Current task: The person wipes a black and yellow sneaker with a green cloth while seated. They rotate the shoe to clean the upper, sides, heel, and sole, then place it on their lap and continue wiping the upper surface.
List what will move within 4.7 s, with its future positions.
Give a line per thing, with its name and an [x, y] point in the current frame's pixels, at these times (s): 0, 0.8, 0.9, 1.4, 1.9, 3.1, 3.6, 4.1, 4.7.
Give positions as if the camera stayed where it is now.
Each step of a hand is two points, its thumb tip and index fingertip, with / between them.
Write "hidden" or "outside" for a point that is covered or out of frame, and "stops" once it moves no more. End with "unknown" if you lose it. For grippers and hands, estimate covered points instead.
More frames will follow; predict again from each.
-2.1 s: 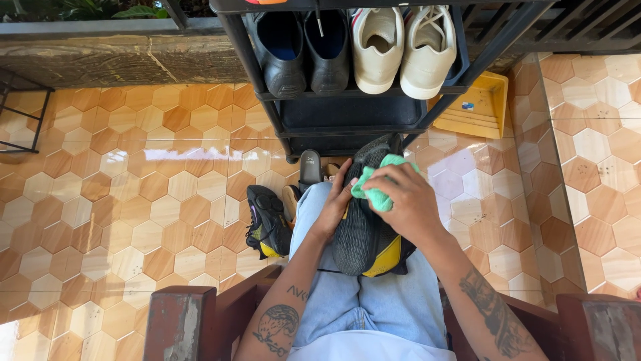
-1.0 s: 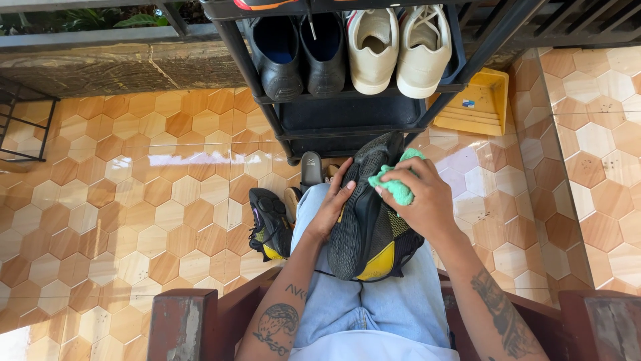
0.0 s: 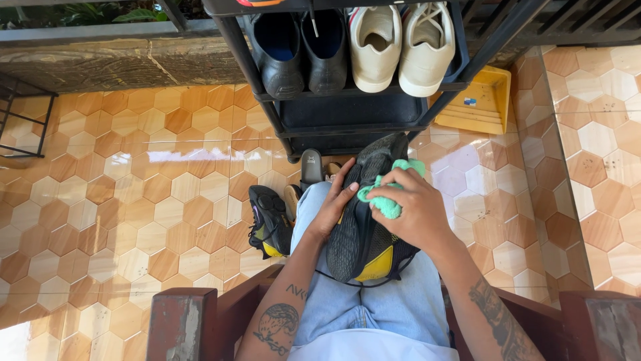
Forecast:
black and yellow sneaker: [369, 216] [368, 214] [368, 213] [364, 212] [362, 206] [362, 178] [366, 198] [350, 204] [368, 198]
green cloth: [387, 193] [410, 152] [408, 159] [388, 191] [388, 224] [414, 190] [435, 188] [374, 201] [398, 198]
left hand: [355, 182]/[352, 157] [352, 185]/[350, 156] [352, 182]/[350, 156] [353, 178]/[351, 156] [349, 174]/[347, 156] [328, 167]/[322, 171] [335, 172]/[335, 167] [316, 165]/[345, 165] [338, 179]/[338, 161]
right hand: [372, 207]/[369, 200] [406, 150]/[411, 134] [401, 161]/[403, 147] [373, 216]/[370, 208] [377, 246]/[370, 240] [388, 197]/[408, 174] [421, 183]/[427, 175] [356, 210]/[369, 179] [386, 193]/[389, 165]

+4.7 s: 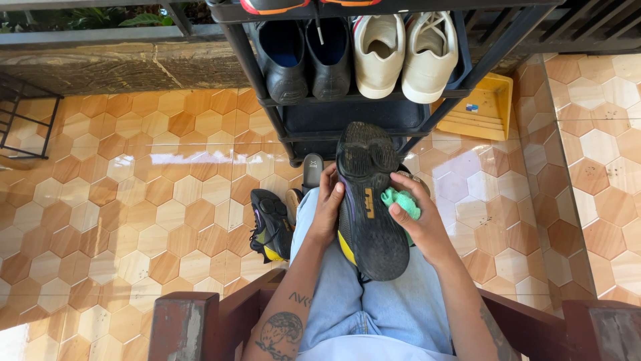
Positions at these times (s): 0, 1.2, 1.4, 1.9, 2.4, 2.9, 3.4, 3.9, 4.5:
black and yellow sneaker: [371, 203] [390, 167] [389, 171] [371, 181] [373, 187] stops
green cloth: [401, 203] [397, 224] [396, 227] [448, 203] [418, 204] [423, 198] [403, 203] [433, 176] [448, 171]
left hand: [341, 183]/[341, 165] [330, 209]/[325, 172] [379, 213]/[332, 170] [360, 209]/[319, 177] [371, 213]/[332, 178] [370, 214]/[337, 179] [360, 205]/[328, 181] [352, 208]/[326, 184] [355, 209]/[327, 182]
right hand: [389, 198]/[392, 170] [412, 188]/[420, 164] [399, 198]/[417, 169] [442, 205]/[464, 185] [390, 222]/[388, 207] [402, 211]/[399, 204] [382, 217]/[376, 210] [422, 180]/[421, 172] [434, 170]/[439, 166]

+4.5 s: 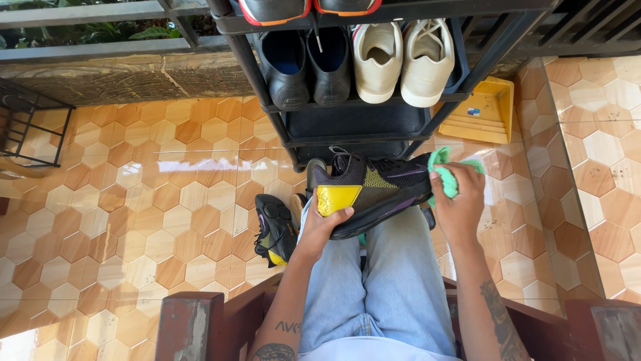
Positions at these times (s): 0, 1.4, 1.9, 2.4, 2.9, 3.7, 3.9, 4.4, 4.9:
black and yellow sneaker: [373, 190] [370, 191] [368, 190] [366, 190] [367, 188] [369, 192] [370, 197] [376, 203] [377, 183]
green cloth: [447, 172] [400, 178] [397, 182] [398, 184] [399, 180] [399, 179] [403, 181] [404, 178] [440, 202]
left hand: [356, 211]/[329, 185] [375, 215]/[342, 180] [374, 213]/[340, 180] [377, 213]/[341, 179] [378, 210]/[342, 177] [357, 194]/[336, 182] [365, 194]/[327, 166] [375, 213]/[353, 220] [366, 204]/[369, 215]
right hand: [433, 171]/[437, 167] [382, 194]/[376, 190] [381, 201]/[375, 199] [384, 202]/[373, 198] [388, 199]/[377, 195] [384, 198]/[379, 192] [384, 202]/[382, 195] [389, 199]/[385, 191] [436, 193]/[438, 182]

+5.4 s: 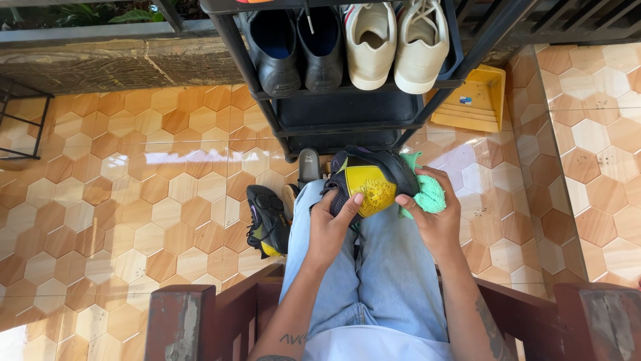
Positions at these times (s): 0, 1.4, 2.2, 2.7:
black and yellow sneaker: [369, 180] [364, 190] [363, 194] [373, 161]
green cloth: [425, 191] [424, 201] [422, 191] [424, 212]
left hand: [366, 192]/[361, 202] [353, 207]/[351, 189] [369, 229]/[363, 226] [384, 262]/[382, 255]
right hand: [397, 196]/[419, 171] [407, 209]/[418, 186] [411, 212]/[405, 209] [417, 205]/[399, 200]

